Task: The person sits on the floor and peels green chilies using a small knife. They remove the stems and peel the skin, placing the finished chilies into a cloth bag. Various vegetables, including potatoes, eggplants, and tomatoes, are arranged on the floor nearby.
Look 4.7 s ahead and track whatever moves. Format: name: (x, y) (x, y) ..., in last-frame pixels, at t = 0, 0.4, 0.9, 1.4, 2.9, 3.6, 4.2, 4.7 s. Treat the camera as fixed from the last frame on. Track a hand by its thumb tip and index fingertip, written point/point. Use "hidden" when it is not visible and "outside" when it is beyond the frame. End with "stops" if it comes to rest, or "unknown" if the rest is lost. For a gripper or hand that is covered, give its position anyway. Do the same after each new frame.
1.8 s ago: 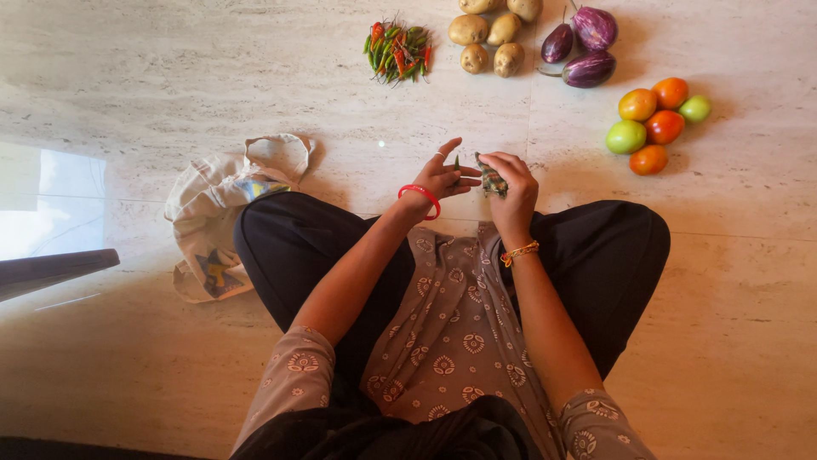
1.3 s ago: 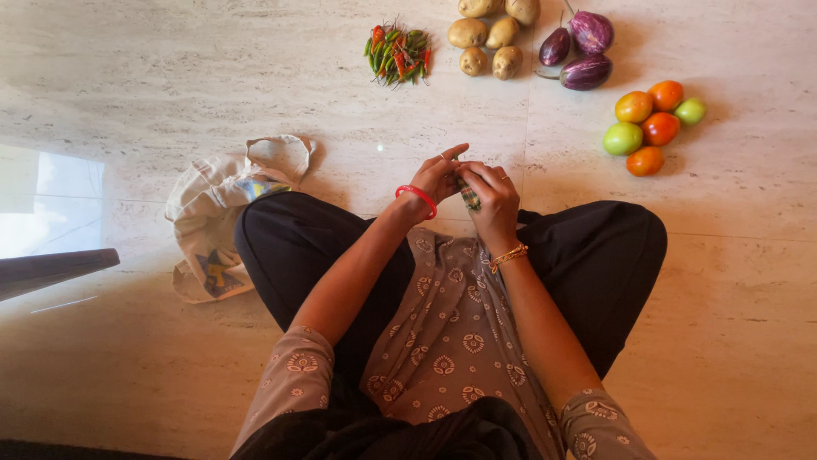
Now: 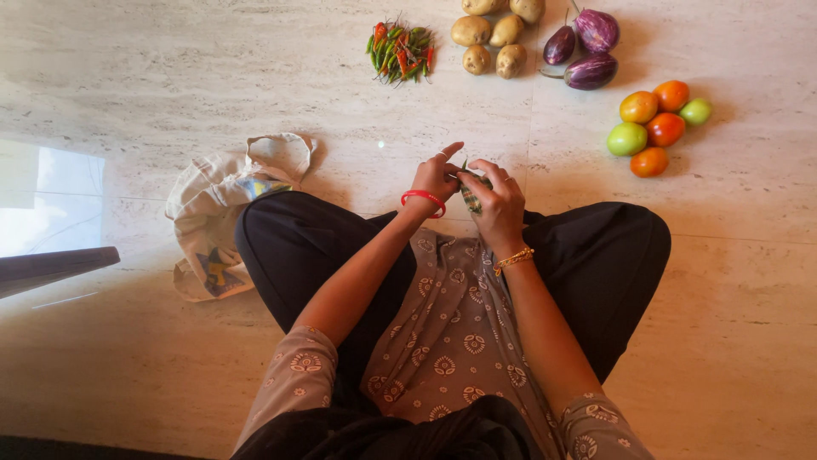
small checkered cloth: (474, 197) (491, 183) (500, 181) (463, 203) (468, 196) (476, 194) (484, 192) (490, 184)
left hand: (458, 183)/(460, 142) (465, 189)/(463, 143) (465, 178)/(467, 155) (452, 161)/(458, 151) (447, 157)/(458, 152) (461, 177)/(465, 158) (462, 183)/(463, 154) (465, 187)/(464, 153)
right hand: (469, 192)/(462, 172) (486, 183)/(481, 157) (498, 180)/(491, 155) (463, 194)/(452, 180) (468, 196)/(457, 173) (470, 191)/(462, 168) (476, 189)/(470, 166) (483, 183)/(480, 159)

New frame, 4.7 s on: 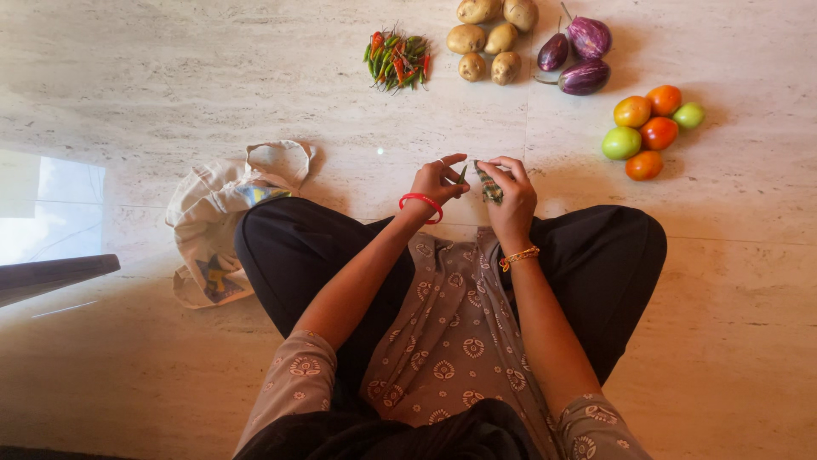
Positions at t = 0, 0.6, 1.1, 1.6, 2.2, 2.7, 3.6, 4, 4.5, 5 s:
green chili: (462, 175) (461, 173) (456, 166) (454, 166) (458, 166) (462, 179) (444, 165) (441, 166) (448, 166) (448, 168)
small checkered cloth: (490, 187) (489, 186) (468, 200) (474, 196) (482, 193) (476, 194) (469, 201) (461, 206) (473, 199) (480, 198)
left hand: (466, 189)/(464, 156) (465, 187)/(467, 161) (450, 172)/(459, 156) (450, 170)/(459, 152) (453, 166)/(463, 148) (457, 165)/(473, 153) (442, 156)/(453, 145) (441, 158)/(452, 146) (449, 162)/(454, 150) (457, 170)/(456, 156)
right hand: (484, 185)/(480, 161) (484, 185)/(479, 161) (466, 194)/(457, 173) (471, 196)/(464, 172) (482, 194)/(470, 168) (476, 190)/(466, 164) (467, 198)/(457, 175) (454, 204)/(446, 189) (470, 198)/(458, 176) (476, 197)/(467, 180)

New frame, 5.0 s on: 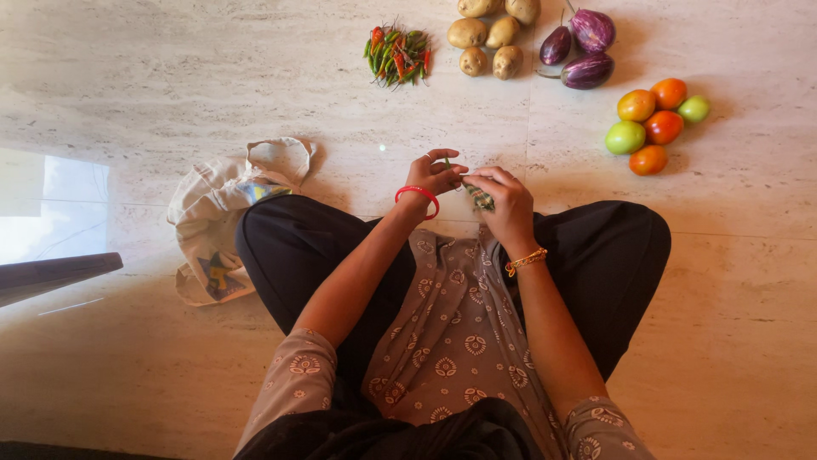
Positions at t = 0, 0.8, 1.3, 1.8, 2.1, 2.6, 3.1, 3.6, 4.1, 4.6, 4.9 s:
green chili: (448, 166) (459, 185) (460, 182) (462, 170) (455, 168) (459, 168) (461, 174) (456, 163) (455, 163) (464, 170) (462, 166)
small checkered cloth: (480, 197) (478, 190) (475, 193) (475, 193) (470, 200) (484, 195) (478, 190) (460, 199) (466, 199) (483, 187) (474, 194)
left hand: (457, 169)/(456, 155) (465, 196)/(467, 152) (462, 194)/(465, 151) (462, 187)/(460, 145) (452, 179)/(449, 144) (457, 181)/(451, 145) (461, 184)/(456, 148) (449, 167)/(448, 144) (450, 171)/(451, 147) (462, 186)/(462, 151) (457, 183)/(459, 149)
right hand: (476, 196)/(467, 178) (477, 191)/(468, 169) (473, 192)/(465, 170) (472, 189)/(463, 171) (464, 196)/(456, 180) (478, 194)/(468, 176) (474, 191)/(466, 165) (459, 198)/(449, 178) (465, 196)/(455, 178) (486, 189)/(473, 164) (473, 191)/(461, 168)

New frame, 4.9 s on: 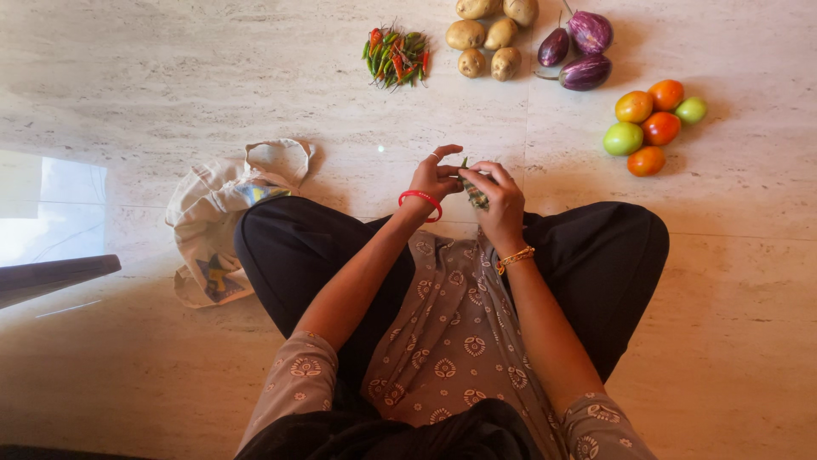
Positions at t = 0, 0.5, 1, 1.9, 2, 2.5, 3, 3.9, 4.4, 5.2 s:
green chili: (463, 166) (465, 169) (454, 162) (457, 165) (451, 163) (457, 165) (464, 170) (462, 172) (458, 166) (444, 157)
small checkered cloth: (475, 194) (490, 180) (467, 197) (474, 190) (470, 193) (479, 194) (485, 184) (477, 191) (471, 188) (464, 201)
left hand: (458, 182)/(460, 149) (456, 184)/(463, 149) (451, 165)/(456, 147) (454, 168)/(467, 156) (448, 164)/(460, 157) (455, 171)/(459, 159) (465, 179)/(466, 160) (462, 183)/(462, 157) (454, 167)/(465, 157) (442, 158)/(450, 154)
right hand: (474, 191)/(462, 168) (494, 180)/(482, 154) (469, 193)/(457, 171) (476, 189)/(462, 164) (473, 194)/(458, 169) (474, 192)/(466, 167) (483, 183)/(476, 156) (471, 187)/(467, 163) (474, 191)/(464, 161) (465, 202)/(451, 178)

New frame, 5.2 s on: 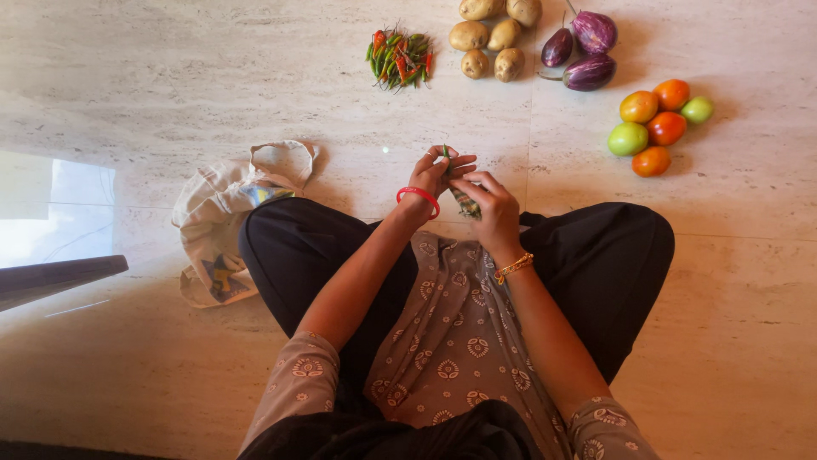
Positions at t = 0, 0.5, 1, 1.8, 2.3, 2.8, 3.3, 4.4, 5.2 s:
green chili: (447, 158) (444, 156) (445, 158) (452, 158) (466, 166) (466, 168) (466, 172) (463, 176) (467, 164)
small checkered cloth: (466, 202) (458, 207) (459, 206) (476, 198) (479, 192) (472, 200) (491, 187) (478, 193) (476, 193)
left hand: (444, 159)/(452, 155) (443, 158)/(450, 154) (443, 158)/(449, 152) (449, 157)/(460, 150) (461, 171)/(477, 157) (464, 183)/(469, 152) (466, 186)/(464, 149) (465, 181)/(462, 142) (461, 174)/(475, 161)
right hand: (467, 203)/(454, 179) (453, 205)/(445, 184) (456, 205)/(446, 182) (473, 195)/(463, 171) (479, 192)/(471, 163) (471, 196)/(462, 173) (484, 189)/(482, 161) (477, 191)/(469, 167) (478, 191)/(467, 163)

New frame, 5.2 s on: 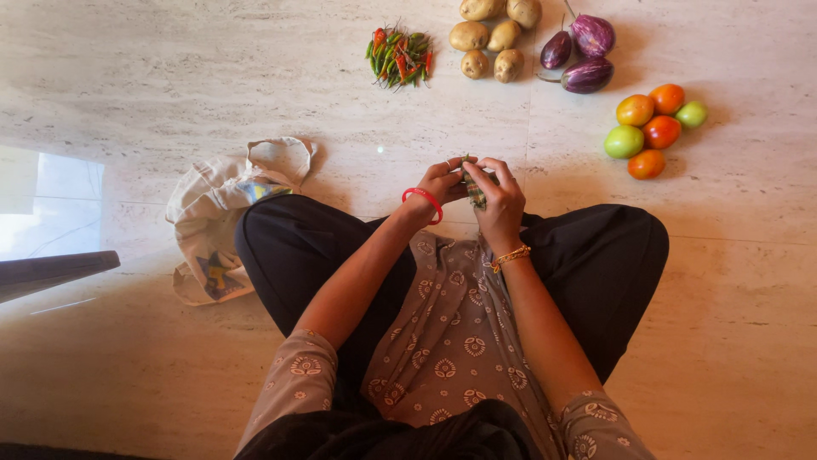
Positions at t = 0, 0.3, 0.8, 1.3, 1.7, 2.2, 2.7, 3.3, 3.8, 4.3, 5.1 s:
small checkered cloth: (475, 192) (488, 186) (465, 197) (485, 188) (459, 197) (475, 204) (505, 186) (458, 199) (489, 184) (457, 205) (467, 195)
left hand: (459, 173)/(473, 161) (453, 168)/(468, 153) (446, 149)/(469, 144) (456, 161)/(473, 146) (450, 154)/(470, 145) (458, 162)/(467, 146) (456, 162)/(467, 148) (453, 157)/(469, 146) (459, 160)/(475, 151) (456, 160)/(473, 148) (455, 157)/(478, 152)
right hand: (477, 190)/(466, 162) (488, 185)/(480, 156) (464, 188)/(460, 162) (482, 182)/(479, 157) (460, 191)/(456, 168) (472, 197)/(461, 178) (502, 178)/(495, 159) (460, 192)/(455, 171) (486, 179)/(484, 152) (455, 199)/(450, 178) (467, 188)/(463, 163)

